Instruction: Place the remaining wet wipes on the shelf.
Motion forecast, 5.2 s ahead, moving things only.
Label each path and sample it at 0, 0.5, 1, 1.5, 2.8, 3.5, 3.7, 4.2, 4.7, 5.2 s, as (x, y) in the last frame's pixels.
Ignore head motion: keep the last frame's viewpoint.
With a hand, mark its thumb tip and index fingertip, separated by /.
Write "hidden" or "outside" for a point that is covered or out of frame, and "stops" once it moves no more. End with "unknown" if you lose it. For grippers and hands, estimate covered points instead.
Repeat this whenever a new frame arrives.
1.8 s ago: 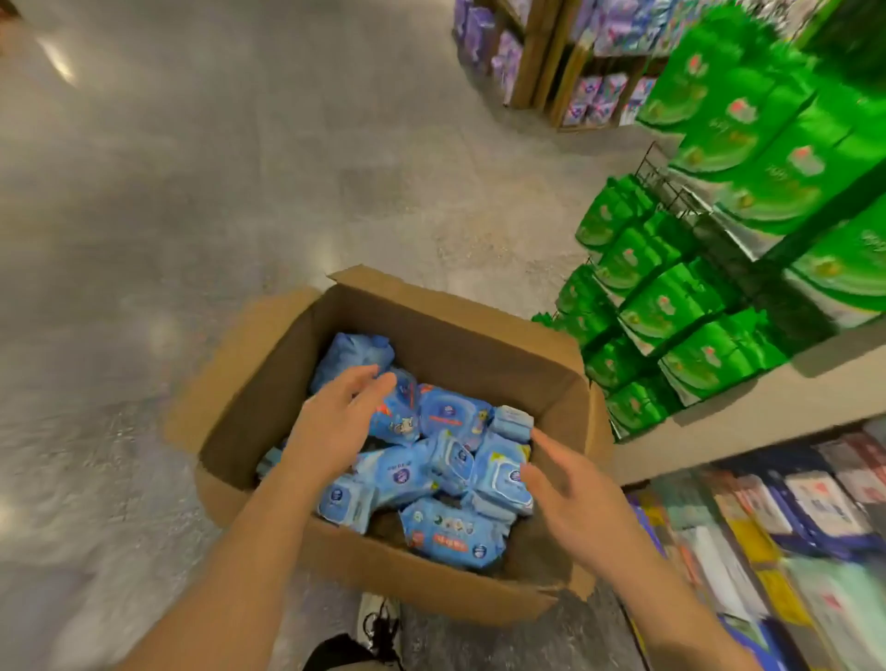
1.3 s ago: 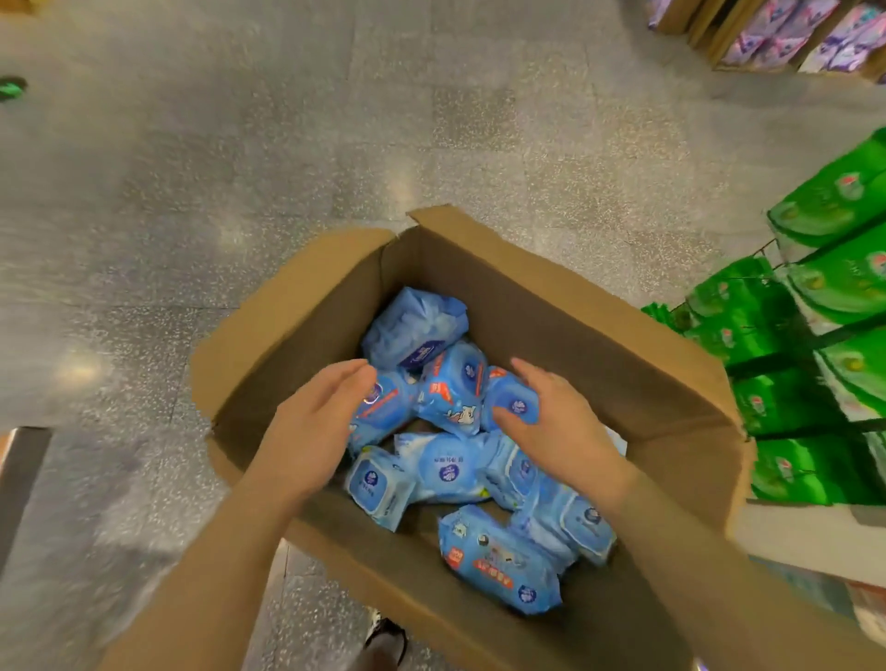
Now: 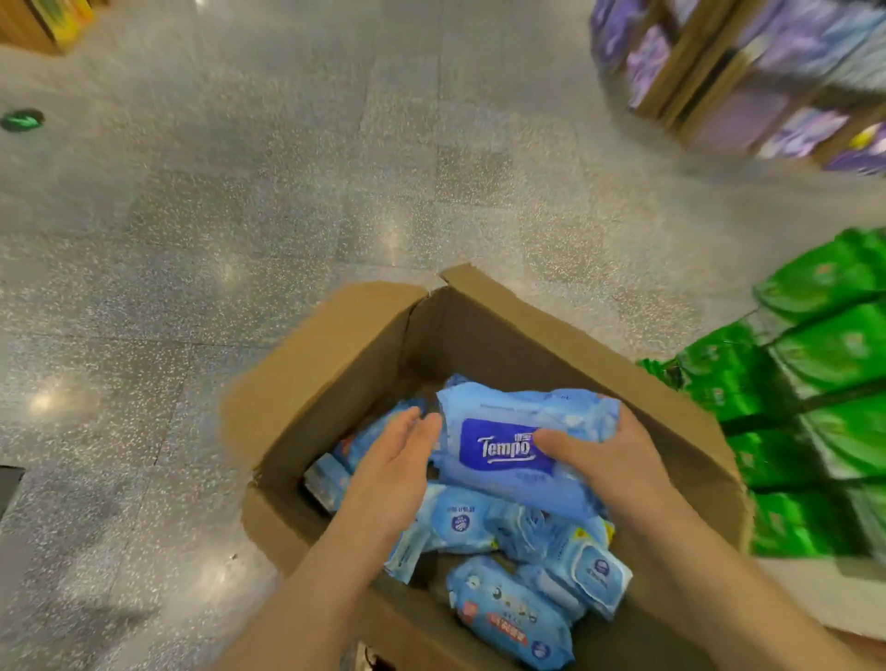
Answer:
blue Tempo wipes pack: (523, 445) outside hidden hidden hidden hidden hidden hidden hidden hidden
left hand: (431, 414)/(426, 400) outside/(868, 572) unknown
right hand: (540, 441)/(559, 410) outside unknown

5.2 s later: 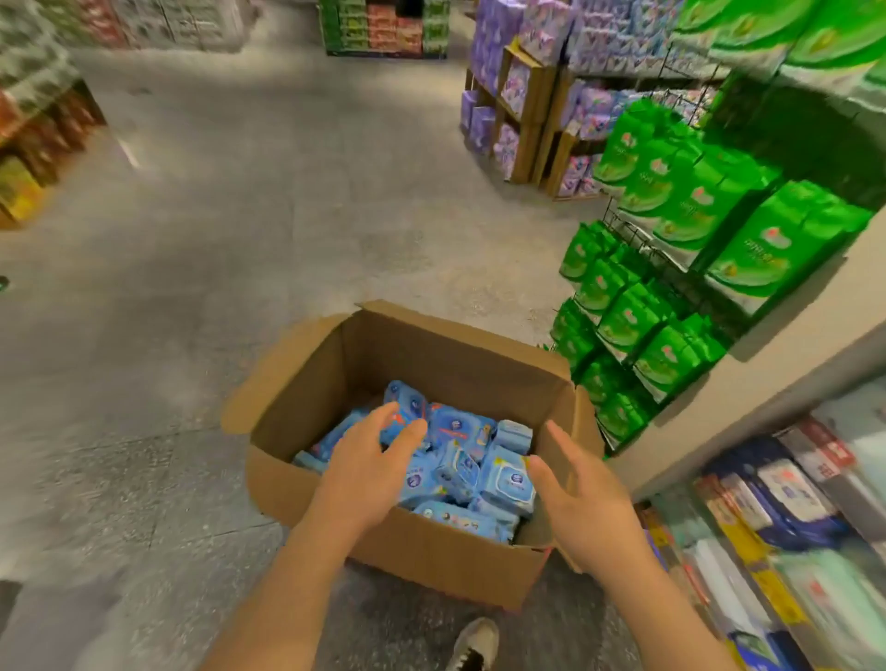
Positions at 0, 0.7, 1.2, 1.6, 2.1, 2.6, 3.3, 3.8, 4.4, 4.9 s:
blue Vinda cartoon wipes pack: (406, 407) (406, 407) (406, 411) (404, 415) (410, 407) (539, 371) outside outside outside outside
left hand: (418, 419)/(399, 401) (382, 389)/(383, 401) (402, 407)/(389, 432) (406, 409)/(387, 425) (401, 394)/(386, 402) (523, 326)/(503, 332) outside outside outside outside
right hand: (531, 453)/(549, 414) (463, 394)/(473, 393) (420, 419)/(421, 414) (420, 423)/(423, 417) (454, 388)/(446, 404) (600, 339)/(581, 358) outside outside outside outside

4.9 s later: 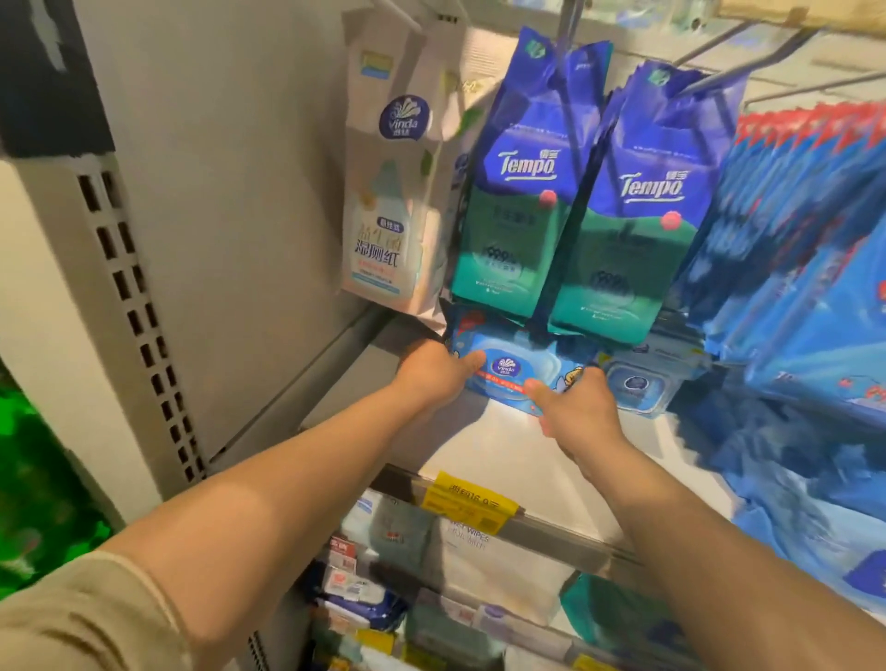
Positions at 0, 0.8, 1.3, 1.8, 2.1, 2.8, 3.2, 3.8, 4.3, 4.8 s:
blue Vinda cartoon wipes pack: (512, 365) (517, 345) stops
left hand: (482, 354)/(457, 360) (495, 355)/(482, 351) (540, 420)/(463, 379) outside outside unknown
right hand: (523, 382)/(554, 390) (533, 386)/(550, 376) (595, 450)/(581, 431) outside/(503, 643) outside outside outside outside outside outside

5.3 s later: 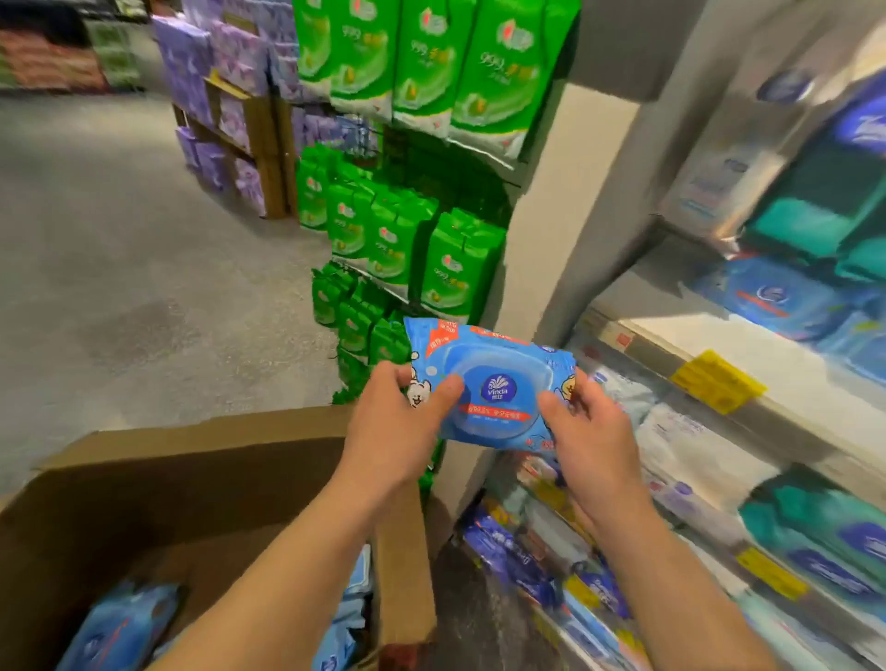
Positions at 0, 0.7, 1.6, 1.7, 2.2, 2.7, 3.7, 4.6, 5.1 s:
blue Vinda cartoon wipes pack: (491, 387) (861, 392) (764, 321) (767, 316) (767, 308) stops
left hand: (454, 374)/(419, 380) (820, 374)/(802, 347) (729, 308)/(712, 287) (729, 309)/(710, 285) (723, 305)/(720, 289) (726, 305)/(712, 295) (767, 464)/(679, 402) (140, 568)/(114, 551) (38, 610)/(32, 612)
right hand: (543, 398)/(538, 373) outside (817, 353)/(820, 326) (811, 347)/(823, 311) (801, 341)/(812, 336) (797, 342)/(796, 337) (816, 466)/(788, 431) (255, 540)/(277, 487) (189, 559)/(214, 518)

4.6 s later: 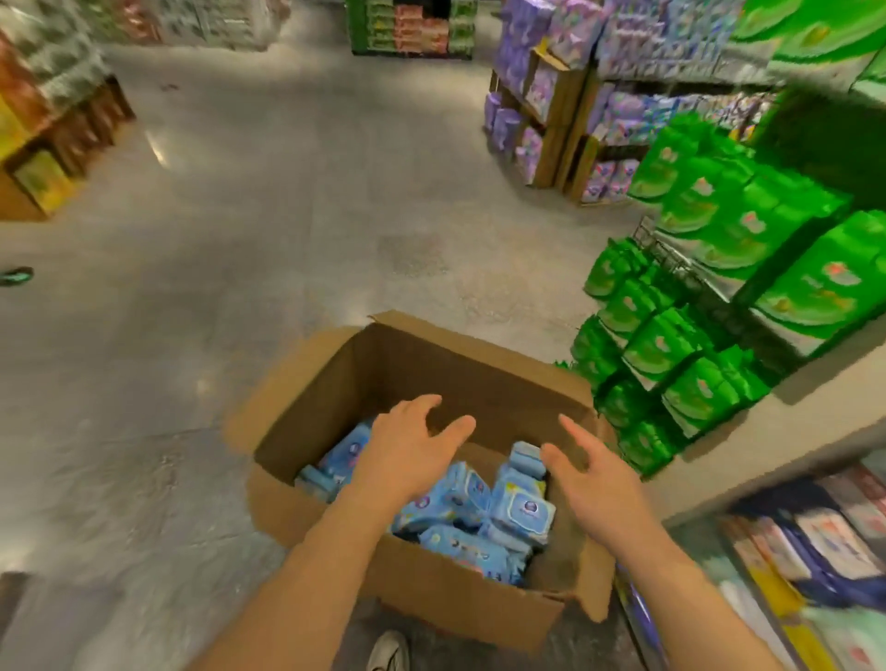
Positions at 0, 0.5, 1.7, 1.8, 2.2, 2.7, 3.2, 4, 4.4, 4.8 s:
blue Vinda cartoon wipes pack: (471, 552) (471, 552) (465, 566) (468, 565) (474, 488) (597, 377) (852, 444) outside outside outside
left hand: (469, 414)/(440, 395) (380, 407)/(366, 406) (439, 523)/(432, 539) (439, 527)/(436, 542) (437, 466)/(439, 473) (539, 373)/(553, 366) (844, 389)/(851, 396) outside outside outside
right hand: (542, 442)/(559, 412) (462, 430)/(479, 410) (484, 540)/(484, 557) (483, 539)/(487, 555) (491, 479)/(510, 475) (628, 421)/(659, 375) outside outside outside outside

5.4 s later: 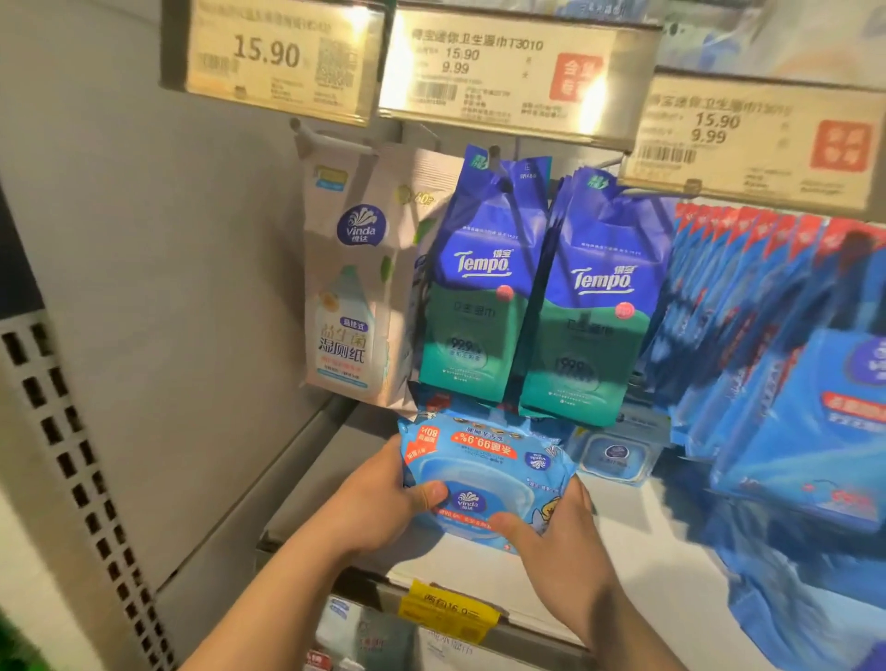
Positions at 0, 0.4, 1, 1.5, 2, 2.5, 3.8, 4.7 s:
blue Vinda cartoon wipes pack: (485, 480) (479, 473) (441, 435) (441, 435) (441, 435) hidden hidden hidden
left hand: (443, 487)/(437, 453) (448, 487)/(415, 466) outside/(425, 604) outside unknown
right hand: (495, 520)/(531, 468) (493, 515)/(511, 489) outside/(638, 639) outside outside unknown

